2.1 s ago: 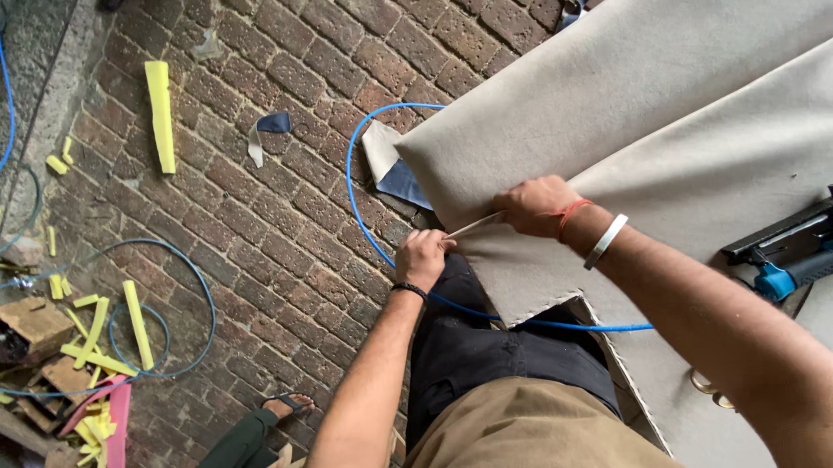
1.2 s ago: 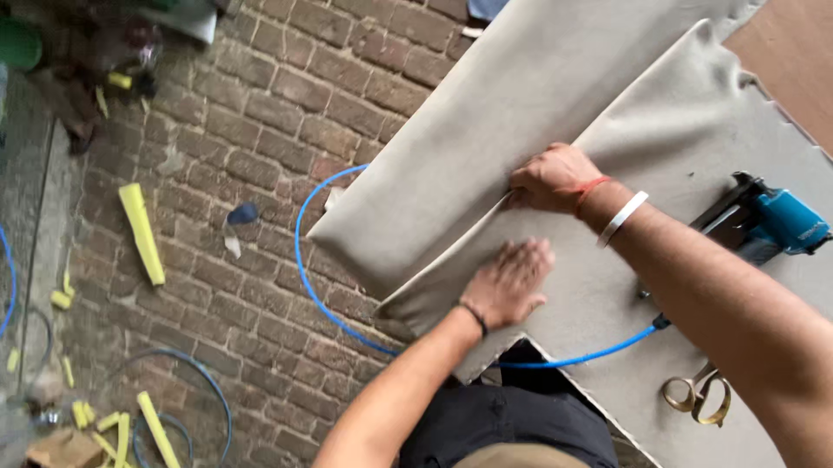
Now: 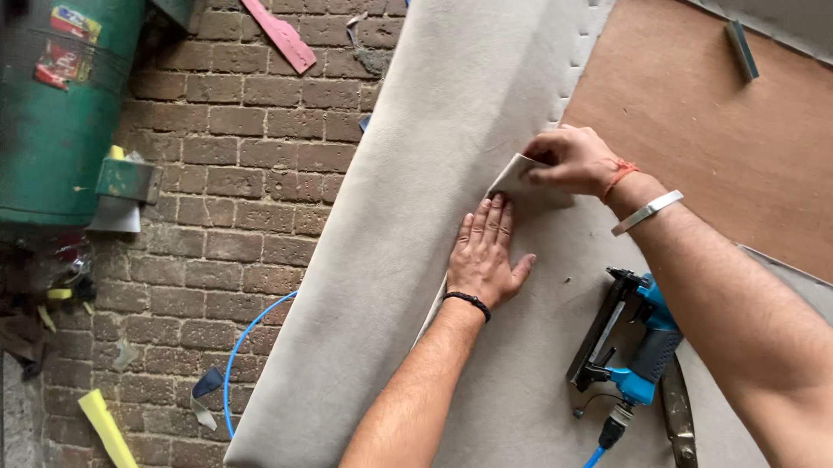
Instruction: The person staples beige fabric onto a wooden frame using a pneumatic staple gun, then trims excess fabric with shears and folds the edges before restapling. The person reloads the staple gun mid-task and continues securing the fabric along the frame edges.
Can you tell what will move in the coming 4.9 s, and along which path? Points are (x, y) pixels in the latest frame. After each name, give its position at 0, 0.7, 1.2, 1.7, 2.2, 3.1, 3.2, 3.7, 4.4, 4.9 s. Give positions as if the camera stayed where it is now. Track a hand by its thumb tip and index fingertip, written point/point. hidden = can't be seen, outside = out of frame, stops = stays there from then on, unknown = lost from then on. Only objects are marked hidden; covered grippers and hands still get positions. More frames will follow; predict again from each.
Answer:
beige upholstery fabric: (527, 319) (525, 320) (528, 327) (528, 320) (532, 320) (526, 327) (522, 327) (515, 329) (507, 336) (501, 334)
left hand: (532, 258)/(504, 203) (546, 251)/(528, 196) (537, 242)/(504, 189) (522, 249)/(490, 200) (495, 293)/(474, 246) (481, 334)/(462, 288) (473, 357)/(456, 307) (432, 389)/(412, 347) (367, 421)/(343, 397) outside
right hand: (527, 179)/(523, 156) (501, 157)/(509, 153) (498, 159)/(510, 154) (503, 155)/(518, 130) (468, 237)/(493, 172) (451, 249)/(500, 164) (451, 249)/(499, 164) (454, 247)/(500, 159) (391, 369)/(426, 316) (392, 371)/(428, 318)

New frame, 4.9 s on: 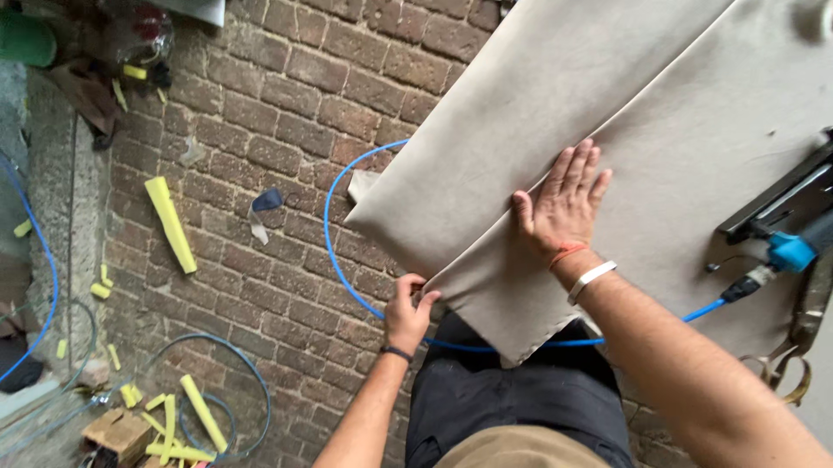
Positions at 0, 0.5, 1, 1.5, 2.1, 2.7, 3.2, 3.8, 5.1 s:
blue and black pneumatic staple gun: (791, 218) (791, 218) (791, 218) (791, 218) (791, 218) (791, 218) (791, 218) (809, 191) outside
beige upholstery fabric: (657, 175) (653, 187) (643, 202) (629, 205) (660, 172) (680, 167) (694, 163) (672, 188) (684, 184)
left hand: (439, 288)/(418, 275) (443, 296)/(422, 285) (440, 309)/(439, 307) (429, 292)/(427, 293) (588, 305)/(602, 268) (640, 204)/(632, 147) (724, 84)/(733, 9) (723, 75)/(725, 3) (729, 55)/outside
right hand: (516, 192)/(573, 148) (520, 190)/(577, 147) (483, 292)/(469, 264) (442, 300)/(455, 284) (533, 203)/(539, 195) (751, 5)/outside outside (777, 187)/(793, 183) outside

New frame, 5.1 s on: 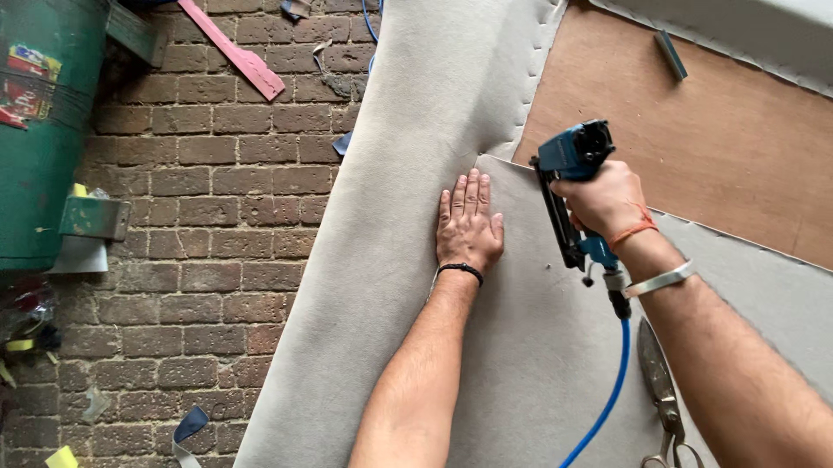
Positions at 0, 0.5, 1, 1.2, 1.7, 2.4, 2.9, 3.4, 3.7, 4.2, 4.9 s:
blue and black pneumatic staple gun: (577, 189) (547, 186) (567, 179) (569, 206) (524, 413) (477, 454) outside outside outside outside outside
beige upholstery fabric: (521, 319) (522, 318) (524, 330) (509, 350) outside outside (434, 463) outside (431, 454) outside outside
left hand: (499, 212)/(483, 171) (498, 212)/(483, 170) (476, 329)/(444, 289) (430, 391)/(397, 354) outside outside (349, 462)/(349, 460) (357, 451)/(361, 446) (359, 437)/(368, 433) (342, 466)/(342, 457) outside/(388, 464)
right hand: (553, 188)/(566, 199) (528, 182)/(541, 191) (536, 165)/(551, 168) (551, 184)/(559, 184) (509, 391)/(515, 382) (471, 417)/(485, 411) outside outside outside outside outside

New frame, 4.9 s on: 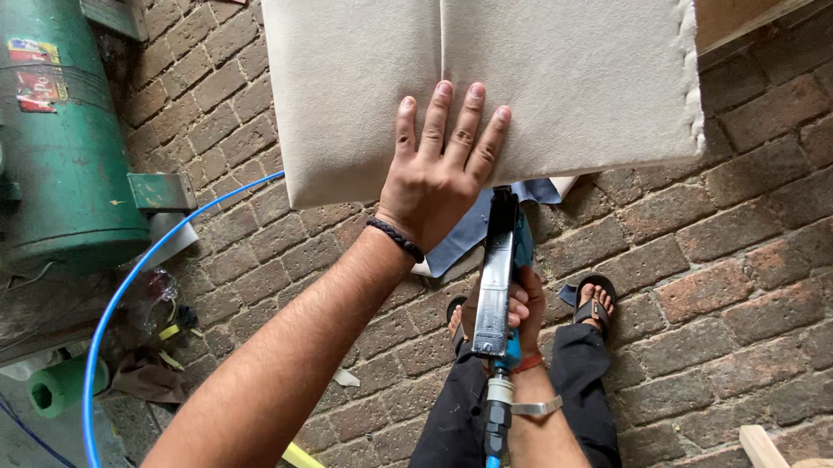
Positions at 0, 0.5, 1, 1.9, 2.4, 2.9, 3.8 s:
blue and black pneumatic staple gun: (501, 277) (491, 276) (491, 273) (467, 274) (461, 274) (613, 358) (747, 422)
beige upholstery fabric: (566, 52) (568, 59) (566, 64) (568, 71) hidden hidden hidden
left hand: (484, 149)/(505, 105) (486, 151)/(505, 106) (490, 148)/(506, 104) (449, 154)/(487, 116) (400, 177)/(454, 121) (555, 366)/(530, 359) (689, 430)/(657, 402)
right hand: (528, 265)/(531, 301) (519, 264)/(521, 301) (528, 257)/(524, 302) (501, 260)/(499, 293) (494, 264)/(492, 299) (604, 421)/(582, 393) outside

